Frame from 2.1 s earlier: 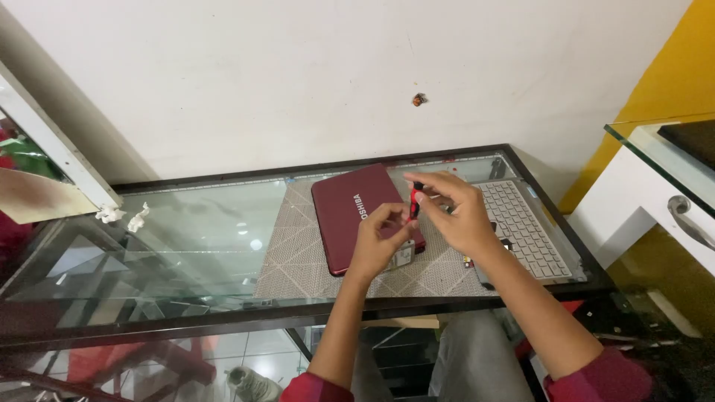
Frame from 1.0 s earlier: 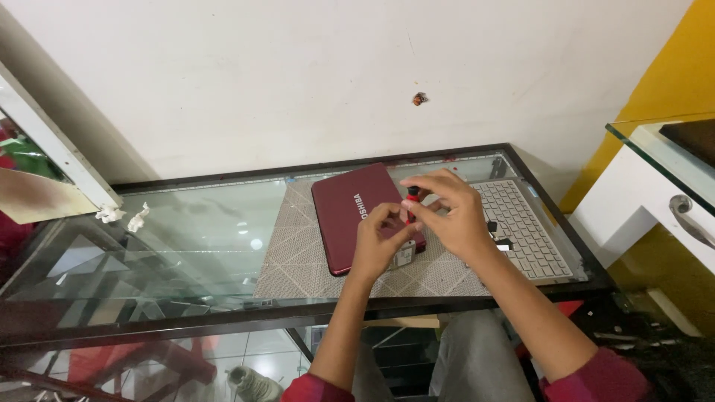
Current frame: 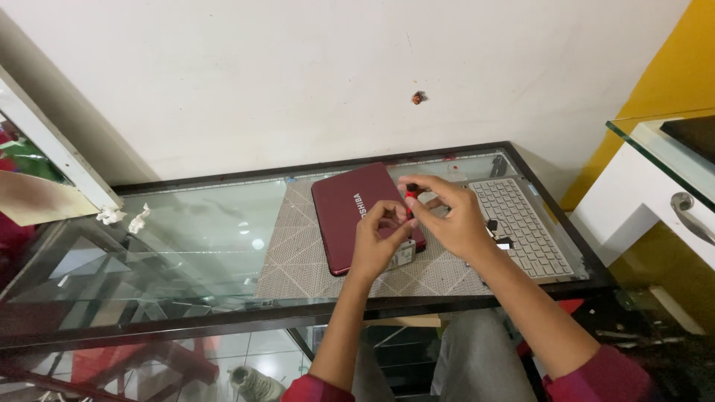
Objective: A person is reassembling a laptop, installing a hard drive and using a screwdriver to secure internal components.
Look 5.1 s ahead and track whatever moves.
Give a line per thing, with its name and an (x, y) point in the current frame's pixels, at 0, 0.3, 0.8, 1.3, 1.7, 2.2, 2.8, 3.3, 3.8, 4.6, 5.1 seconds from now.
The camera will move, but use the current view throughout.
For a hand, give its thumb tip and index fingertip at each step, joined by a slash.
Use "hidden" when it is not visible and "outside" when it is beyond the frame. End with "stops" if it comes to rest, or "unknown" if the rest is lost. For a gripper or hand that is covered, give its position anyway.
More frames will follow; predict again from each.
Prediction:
right hand: (407, 199)/(399, 179) (410, 195)/(404, 179) (412, 197)/(408, 181) (415, 198)/(404, 178) (409, 201)/(402, 184) (402, 212)/(404, 181) (411, 202)/(410, 173) (412, 201)/(410, 179) (412, 200)/(406, 182) (411, 196)/(408, 185) (409, 204)/(410, 180)

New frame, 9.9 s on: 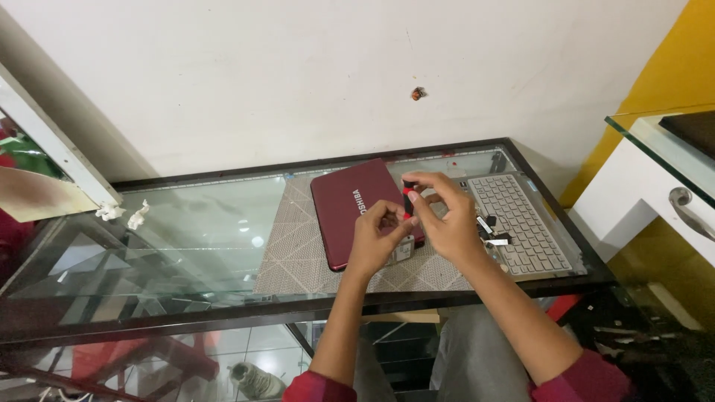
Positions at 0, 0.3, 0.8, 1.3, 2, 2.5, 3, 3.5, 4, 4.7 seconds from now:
right hand: (410, 192)/(404, 177) (401, 201)/(404, 178) (412, 194)/(410, 177) (405, 197)/(405, 179) (403, 199)/(410, 178) (408, 195)/(405, 175) (405, 199)/(401, 180) (408, 192)/(411, 176) (419, 195)/(416, 166) (403, 206)/(399, 195)

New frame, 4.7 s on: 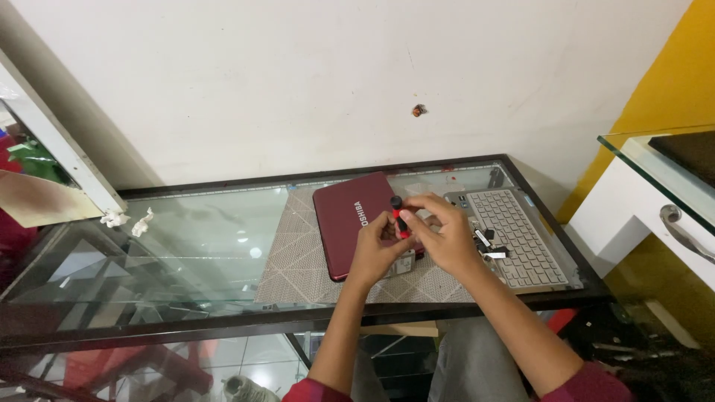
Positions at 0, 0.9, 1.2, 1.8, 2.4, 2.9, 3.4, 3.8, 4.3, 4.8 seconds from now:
red and black screwdriver: (400, 221) (410, 231) (403, 256) (407, 246) (393, 228) (390, 232) (392, 231) (388, 232) (374, 230) (390, 239)
silver laptop hard drive: (400, 264) (389, 268) (389, 268) (383, 266) (388, 264) (387, 265) (387, 265) (387, 265) (383, 267) (391, 289)
left hand: (421, 243)/(403, 233) (372, 226)/(368, 202) (367, 217)/(371, 211) (374, 270)/(372, 249) (375, 269)/(369, 250) (376, 268)/(369, 249) (376, 268)/(369, 251) (376, 267)/(369, 251) (377, 266)/(367, 244) (385, 298)/(383, 257)
right hand: (404, 216)/(400, 205) (407, 236)/(396, 234) (395, 267)/(393, 259) (397, 258)/(399, 259) (389, 218)/(386, 216) (384, 224)/(382, 221) (387, 224)/(386, 223) (381, 229)/(381, 225) (366, 233)/(366, 196) (380, 239)/(378, 214)

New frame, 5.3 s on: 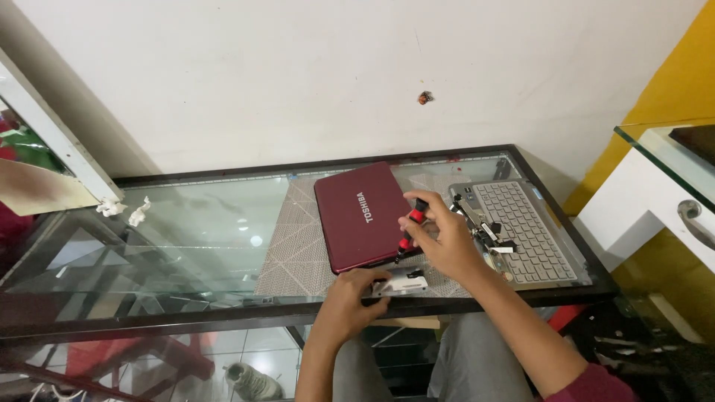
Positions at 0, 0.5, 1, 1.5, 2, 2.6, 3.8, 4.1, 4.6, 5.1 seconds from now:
red and black screwdriver: (410, 229) (399, 228) (393, 230) (393, 229) (392, 231) (375, 233) (377, 230) stops
silver laptop hard drive: (399, 284) (394, 263) (390, 262) (391, 263) (391, 263) (387, 264) (386, 264) (383, 262) (388, 263) (389, 263)
left hand: (386, 301)/(393, 278) (386, 270)/(378, 261) (385, 268)/(378, 258) (385, 270)/(378, 259) (385, 269)/(378, 259) (382, 266)/(375, 255) (378, 268)/(365, 245) (377, 270)/(366, 240) (375, 268)/(364, 235) (380, 252)/(369, 229)
right hand: (403, 225)/(403, 198) (395, 224)/(397, 195) (388, 223)/(391, 196) (389, 223)/(393, 197) (385, 226)/(387, 200) (366, 232)/(359, 204) (371, 220)/(364, 195) (369, 225)/(363, 203) (379, 216)/(372, 192) (374, 215)/(367, 191)

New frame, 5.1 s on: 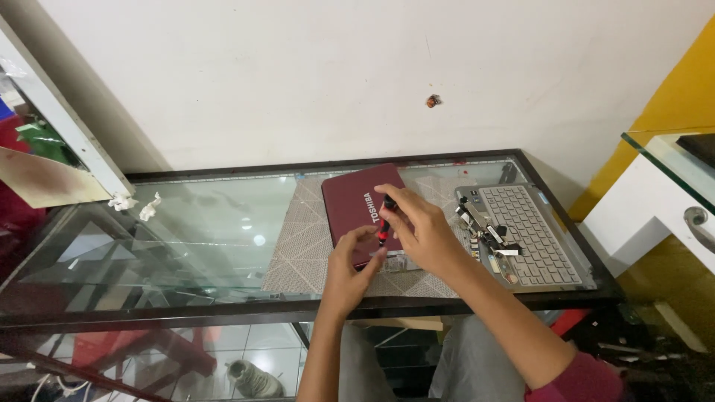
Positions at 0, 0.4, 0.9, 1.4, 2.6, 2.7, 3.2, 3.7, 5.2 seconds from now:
red and black screwdriver: (385, 223) (389, 239) (416, 226) (473, 280) hidden hidden hidden (439, 239) (461, 253)
silver laptop hard drive: (397, 261) (404, 282) (402, 278) (373, 228) (359, 260) (361, 267) (378, 258) (388, 234) (421, 221)
maroon Toshiba laptop: (373, 217) (373, 217) (373, 217) (373, 217) (376, 203) (376, 201) (373, 201) (374, 203) (370, 212)
left hand: (389, 250)/(377, 228) (406, 280)/(396, 244) (402, 293)/(397, 270) (375, 234)/(373, 222) (357, 267)/(354, 257) (356, 272)/(354, 265) (374, 261)/(373, 252) (342, 232)/(328, 215) (365, 233)/(330, 226)
right hand: (384, 213)/(378, 190) (385, 228)/(382, 206) (424, 213)/(419, 193) (460, 238)/(457, 236) (412, 239)/(422, 212) (409, 234)/(423, 207) (412, 243)/(409, 216) (409, 238)/(409, 223) (434, 216)/(435, 222)

